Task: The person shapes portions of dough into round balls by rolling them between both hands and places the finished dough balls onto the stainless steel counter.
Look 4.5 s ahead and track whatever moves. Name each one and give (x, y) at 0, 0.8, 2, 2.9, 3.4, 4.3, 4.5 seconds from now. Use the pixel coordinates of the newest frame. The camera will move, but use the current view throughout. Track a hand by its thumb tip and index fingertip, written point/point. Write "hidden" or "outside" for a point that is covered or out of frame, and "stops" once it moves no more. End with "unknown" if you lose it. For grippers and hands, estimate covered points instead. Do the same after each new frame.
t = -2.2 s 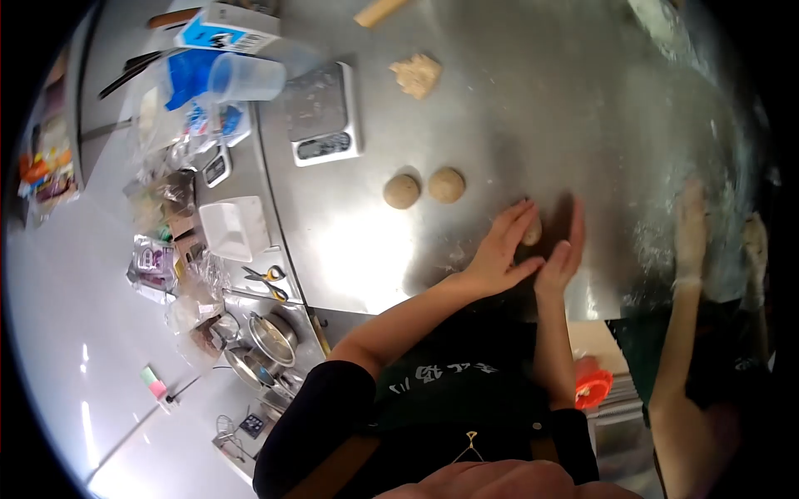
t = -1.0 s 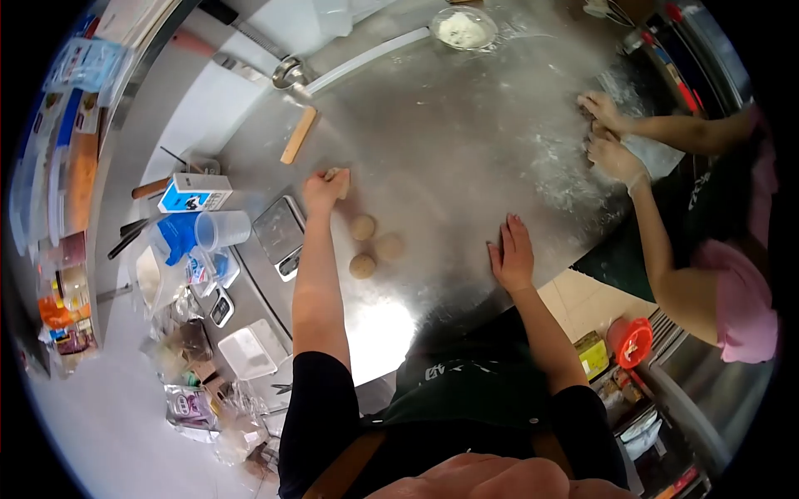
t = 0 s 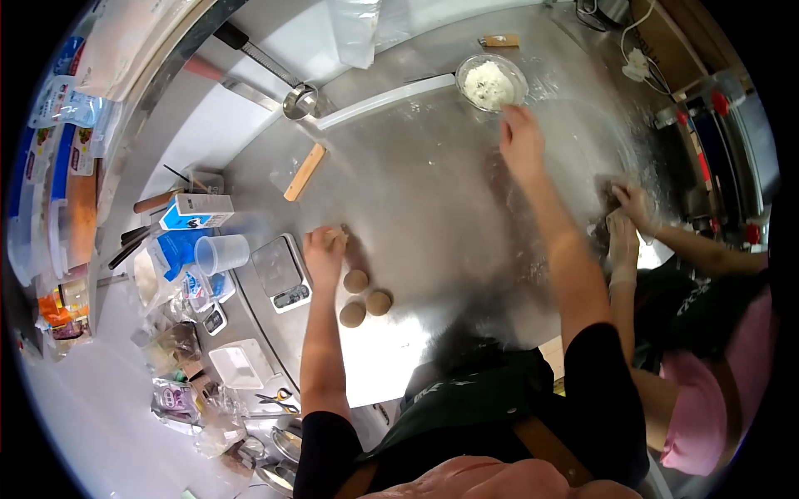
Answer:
soft tan dough portion: (335, 237) (358, 288) (364, 355) (459, 293) (456, 296) (460, 295) (464, 293)
left hand: (339, 241)/(331, 228) (321, 292)/(351, 265) (351, 349)/(366, 332) (451, 318)/(450, 286) (451, 313)/(454, 285) (448, 312)/(455, 288) (454, 323)/(462, 298)
right hand: (503, 125)/(502, 108) (513, 112)/(512, 111) (470, 334)/(458, 324) (473, 312)/(472, 287) (469, 312)/(459, 293) (470, 313)/(464, 295) (466, 323)/(462, 302)

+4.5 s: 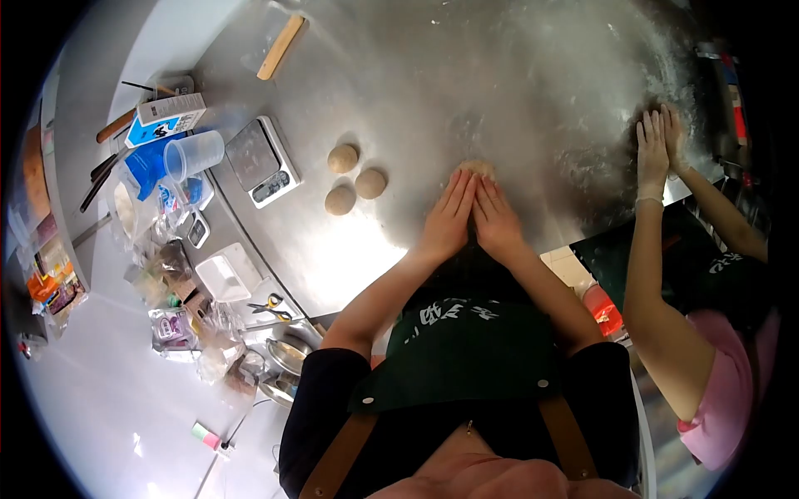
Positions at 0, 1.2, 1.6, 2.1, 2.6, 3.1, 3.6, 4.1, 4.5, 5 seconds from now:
soft tan dough portion: (474, 175) (474, 172) (474, 176) (473, 186) (464, 184) (471, 197) (458, 179) (453, 180) (454, 174) (455, 165)
left hand: (461, 211)/(472, 179) (453, 199)/(455, 167) (467, 166)/(460, 150) (465, 184)/(467, 169) (462, 191)/(459, 172) (465, 213)/(455, 197) (447, 191)/(441, 178) (448, 195)/(441, 174) (449, 202)/(451, 182) (456, 195)/(455, 170)
right hand: (476, 212)/(472, 185) (471, 213)/(468, 182) (486, 171)/(490, 156) (484, 178)/(486, 164) (474, 152)/(483, 157) (478, 152)/(487, 160) (469, 146)/(475, 153) (456, 133)/(466, 143) stops

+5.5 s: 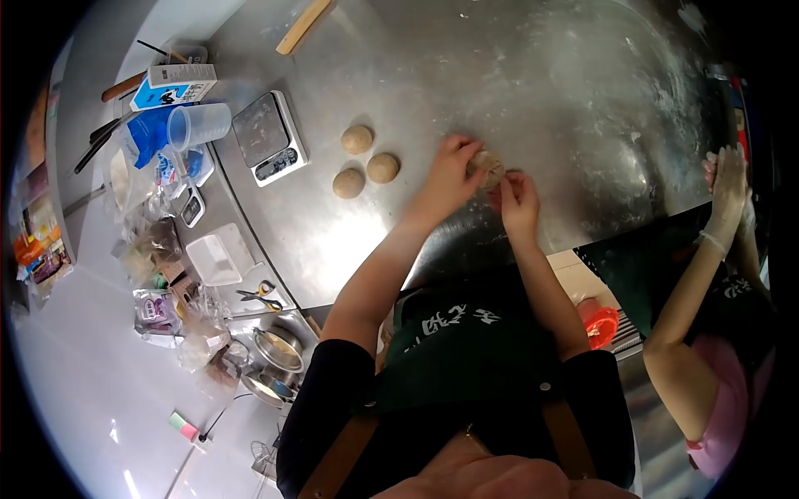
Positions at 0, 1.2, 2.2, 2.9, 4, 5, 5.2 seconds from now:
soft tan dough portion: (487, 170) (485, 171) (481, 181) (499, 169) (479, 173) (491, 188) (498, 197)
left hand: (478, 170)/(480, 140) (484, 185)/(483, 160) (479, 194)/(481, 171) (471, 179)/(475, 152) (464, 192)/(460, 161) (480, 207)/(479, 169) (484, 224)/(486, 184)
right hand: (504, 179)/(506, 175) (499, 142)/(501, 143) (493, 154)/(495, 151) (511, 143)/(510, 141) (493, 141)/(497, 139) (513, 155)/(515, 152) (521, 170)/(524, 168)

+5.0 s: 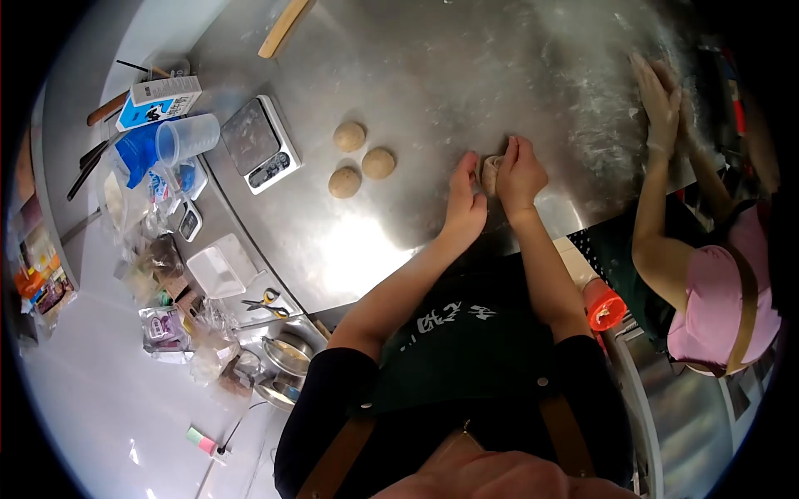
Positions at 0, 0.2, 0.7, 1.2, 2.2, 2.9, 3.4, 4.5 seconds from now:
soft tan dough portion: (491, 175) (499, 184) (476, 153) (477, 159) (483, 179) (487, 191) (464, 163) (473, 179)
left hand: (481, 195)/(477, 156) (487, 212)/(486, 172) (478, 195)/(466, 153) (470, 189)/(464, 145) (474, 203)/(467, 159) (474, 213)/(468, 171) (463, 197)/(449, 155) (465, 206)/(461, 162)
right hand: (511, 140)/(512, 137) (520, 154)/(523, 152) (485, 120)/(488, 123) (492, 122)/(493, 122) (496, 139)/(500, 136) (506, 160)/(508, 155) (478, 125)/(482, 122) (490, 140)/(490, 137)

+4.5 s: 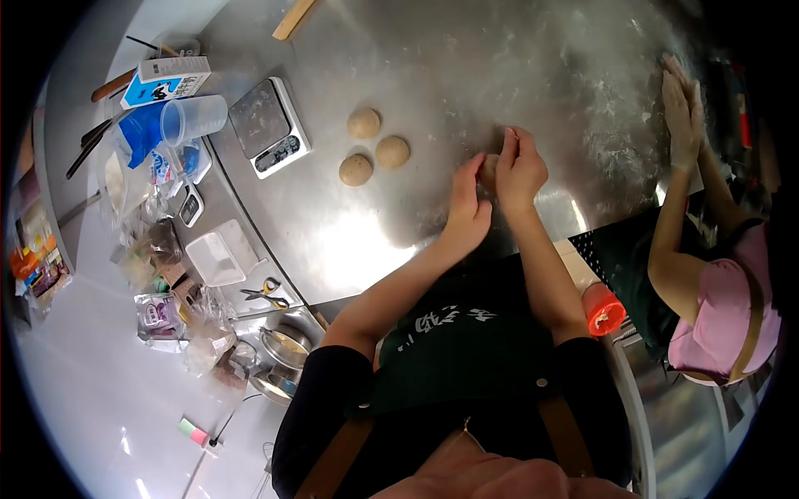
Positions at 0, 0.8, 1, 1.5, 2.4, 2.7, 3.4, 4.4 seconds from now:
soft tan dough portion: (489, 172) (498, 200) (489, 164) (483, 162) (487, 184) (492, 190) (473, 163) (487, 189)
left hand: (479, 199)/(478, 154) (487, 226)/(486, 182) (481, 199)/(475, 154) (475, 184)/(471, 141) (478, 203)/(480, 162) (486, 224)/(486, 182) (467, 182)/(463, 140) (475, 211)/(477, 168)
right hand: (508, 133)/(508, 131) (515, 160)/(515, 154) (507, 129)/(508, 125) (501, 125)/(502, 123) (506, 152)/(508, 148) (508, 157)/(510, 153) (491, 125)/(493, 121) (508, 153)/(509, 151)

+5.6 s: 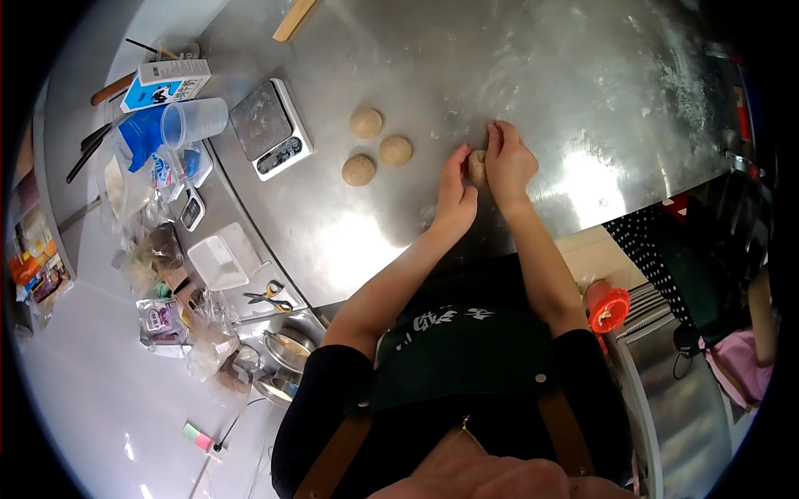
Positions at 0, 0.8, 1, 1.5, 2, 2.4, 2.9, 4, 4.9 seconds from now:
soft tan dough portion: (478, 167) (486, 189) (491, 195) (495, 210) (479, 170) (483, 183) (483, 194) (488, 212) (569, 220)
left hand: (467, 187)/(463, 147) (476, 210)/(474, 167) (482, 219)/(482, 177) (487, 236)/(490, 195) (472, 208)/(467, 165) (473, 212)/(471, 167) (478, 224)/(475, 180) (491, 237)/(479, 195) (564, 223)/(566, 178)
right hand: (496, 125)/(498, 124) (510, 150)/(512, 147) (516, 154)/(517, 151) (511, 170)/(514, 166) (495, 133)/(495, 133) (499, 141)/(500, 139) (504, 150)/(503, 148) (510, 175)/(511, 167) (558, 245)/(563, 183)

